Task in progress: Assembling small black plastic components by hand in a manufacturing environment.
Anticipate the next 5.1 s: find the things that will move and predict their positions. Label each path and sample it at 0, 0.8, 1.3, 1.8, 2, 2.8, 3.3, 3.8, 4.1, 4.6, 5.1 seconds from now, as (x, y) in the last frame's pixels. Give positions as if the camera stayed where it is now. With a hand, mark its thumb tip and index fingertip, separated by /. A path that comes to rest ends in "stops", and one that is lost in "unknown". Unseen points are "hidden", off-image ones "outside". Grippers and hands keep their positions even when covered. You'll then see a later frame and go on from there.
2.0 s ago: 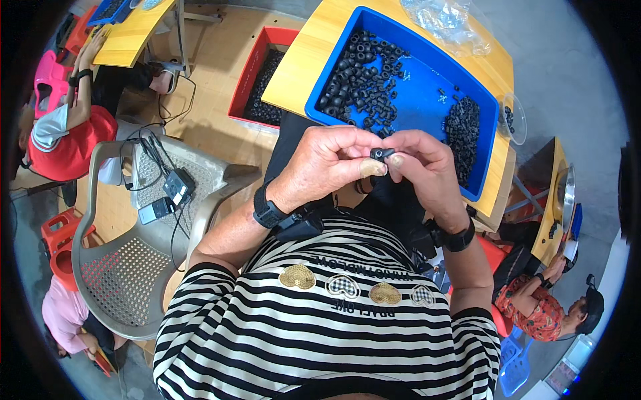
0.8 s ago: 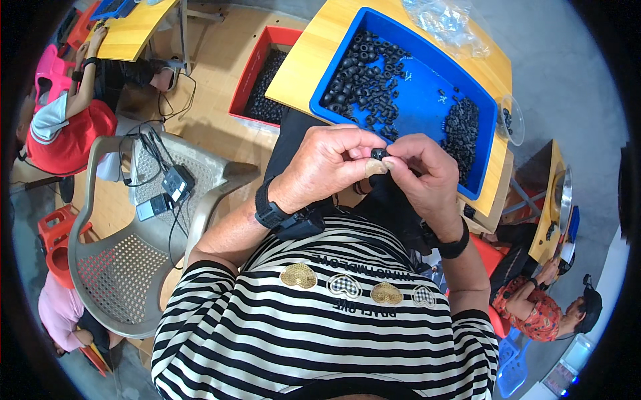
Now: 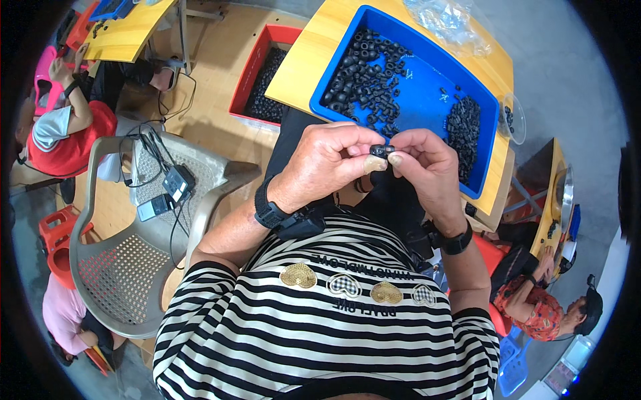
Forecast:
round black plastic cord stopper: (380, 151) (382, 162) (380, 170) (390, 166) (393, 170) (410, 159) (398, 156) (433, 144) (448, 140) (505, 129) hidden
left hand: (379, 162)/(380, 145) (382, 172)/(387, 152) (375, 179)/(386, 159) (384, 175)/(397, 153) (388, 171)/(402, 153) (401, 204)/(421, 136) (436, 171)/(422, 140) (426, 134)/(422, 126) (398, 140)/(402, 123) (386, 158)/(391, 133) (382, 158)/(390, 133)
right hand: (395, 157)/(394, 142) (392, 168)/(392, 159) (388, 174)/(374, 172) (395, 171)/(379, 164) (398, 168)/(381, 164) (407, 169)/(399, 155) (386, 172)/(390, 148) (396, 141)/(392, 138) (451, 146)/(442, 132) (506, 135)/(502, 117) (514, 122)/(513, 113)

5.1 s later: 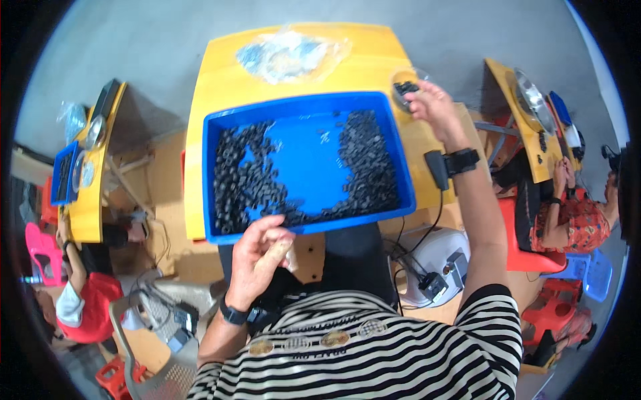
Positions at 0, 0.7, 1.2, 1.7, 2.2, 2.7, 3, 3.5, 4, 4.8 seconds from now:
round black plastic shell: hidden hidden hidden (277, 205) (263, 229) (263, 239) (260, 244) (262, 245) (265, 246) (271, 252)
left hand: (285, 244)/(281, 218) (283, 263)/(284, 252) (275, 263)/(275, 251) (273, 261)/(272, 249) (263, 248)/(254, 224) (258, 250)/(259, 231) (249, 249)/(257, 233) (255, 251)/(265, 236) (258, 250)/(270, 236) (258, 244)/(274, 246)
right hand: (415, 93)/(411, 84) (317, 184)/(308, 180) (296, 195)/(285, 187) (284, 207)/(271, 202) (275, 236)/(259, 223) (273, 247)/(258, 236) (270, 251)/(254, 237) (269, 250)/(252, 239) (273, 249)/(253, 239) (279, 261)/(272, 246)

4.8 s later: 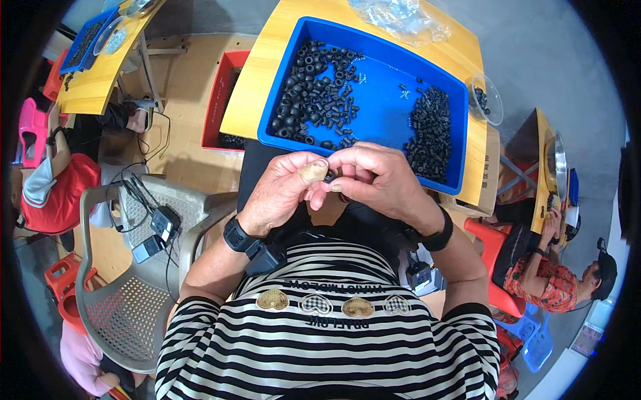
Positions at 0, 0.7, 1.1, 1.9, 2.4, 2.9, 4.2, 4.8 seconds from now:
round black plastic shell: (330, 176) (345, 164) (330, 166) (326, 161) (341, 167) (341, 166) (327, 167) (333, 176)
small metal spring: hidden hidden hidden hidden (359, 155) (350, 169) hidden hidden
left hand: (320, 162)/(333, 171) (328, 162)/(341, 152) (318, 169)/(329, 154) (320, 171)/(325, 149) (335, 177)/(342, 155) (339, 180)/(341, 154) (324, 177)/(334, 155) (319, 170)/(342, 167)
right hand: (336, 188)/(335, 169) (344, 171)/(352, 154) (373, 162)/(379, 149) (402, 126)/(399, 117) (371, 161)/(354, 145) (356, 174)/(349, 161) (350, 169)/(327, 158) (344, 177)/(333, 160)

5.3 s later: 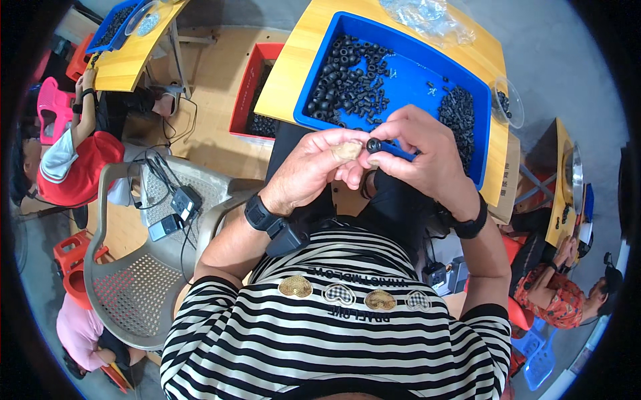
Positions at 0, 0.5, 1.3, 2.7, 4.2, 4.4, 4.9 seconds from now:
round black plastic shell: (374, 145) (367, 147) (360, 144) (372, 132) (378, 140) (376, 143) (381, 133)
left hand: (351, 140)/(371, 141) (347, 142)/(368, 142) (344, 140)/(361, 148) (356, 140)/(363, 129) (379, 148)/(378, 130) (371, 148)/(377, 134) (378, 141)/(377, 125)
right hand: (380, 158)/(378, 138) (371, 158)/(376, 139) (368, 155)/(372, 138) (375, 145)/(367, 124) (387, 145)/(389, 131) (384, 147)/(391, 139) (414, 126)/(413, 117)

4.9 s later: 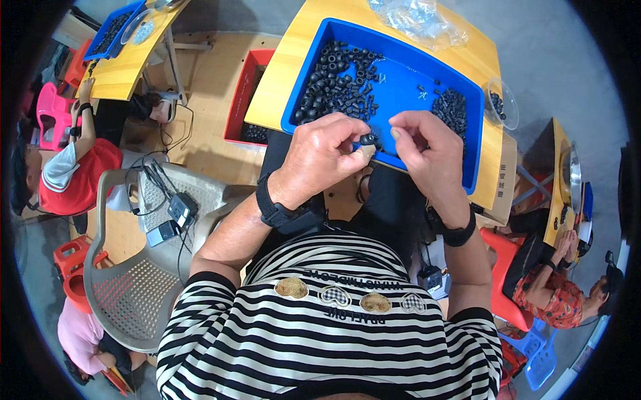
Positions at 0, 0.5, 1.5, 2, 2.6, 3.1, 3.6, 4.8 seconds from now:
round black plastic shell: (368, 140) (380, 133) (365, 112) (374, 119) (373, 118) (368, 117) (362, 116) (363, 147)
small metal spring: hidden hidden (371, 132) (370, 130) hidden hidden (384, 149) (371, 149)
left hand: (365, 148)/(364, 131) (380, 139)/(378, 122) (350, 107)/(367, 106) (362, 120)/(375, 112) (363, 121)/(372, 111) (367, 128)/(374, 123) (352, 120)/(360, 111) (366, 160)/(365, 134)
right hand: (401, 132)/(400, 123) (404, 135)/(385, 124) (372, 137)/(380, 123) (374, 131)/(385, 128) (379, 129)/(386, 130) (376, 144)/(388, 140) (388, 159)/(398, 159) (379, 153)/(381, 145)

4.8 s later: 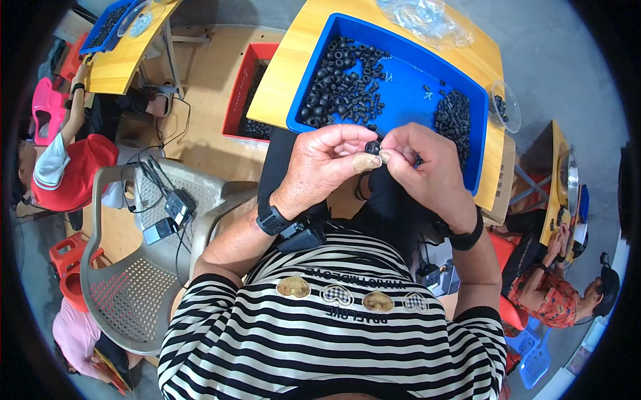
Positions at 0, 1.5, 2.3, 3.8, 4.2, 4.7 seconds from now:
round black plastic shell: (372, 148) (340, 141) (332, 145) (365, 137) (370, 138) (374, 146)
left hand: (375, 162)/(374, 135) (332, 144)/(342, 128) (329, 154)/(335, 133) (363, 149)/(364, 125) (367, 151)/(368, 128) (372, 161)/(373, 136)
right hand: (388, 156)/(390, 147) (400, 147)/(400, 139) (375, 131)/(374, 121) (390, 149)/(394, 134) (381, 150)/(386, 139) (397, 153)/(389, 137)

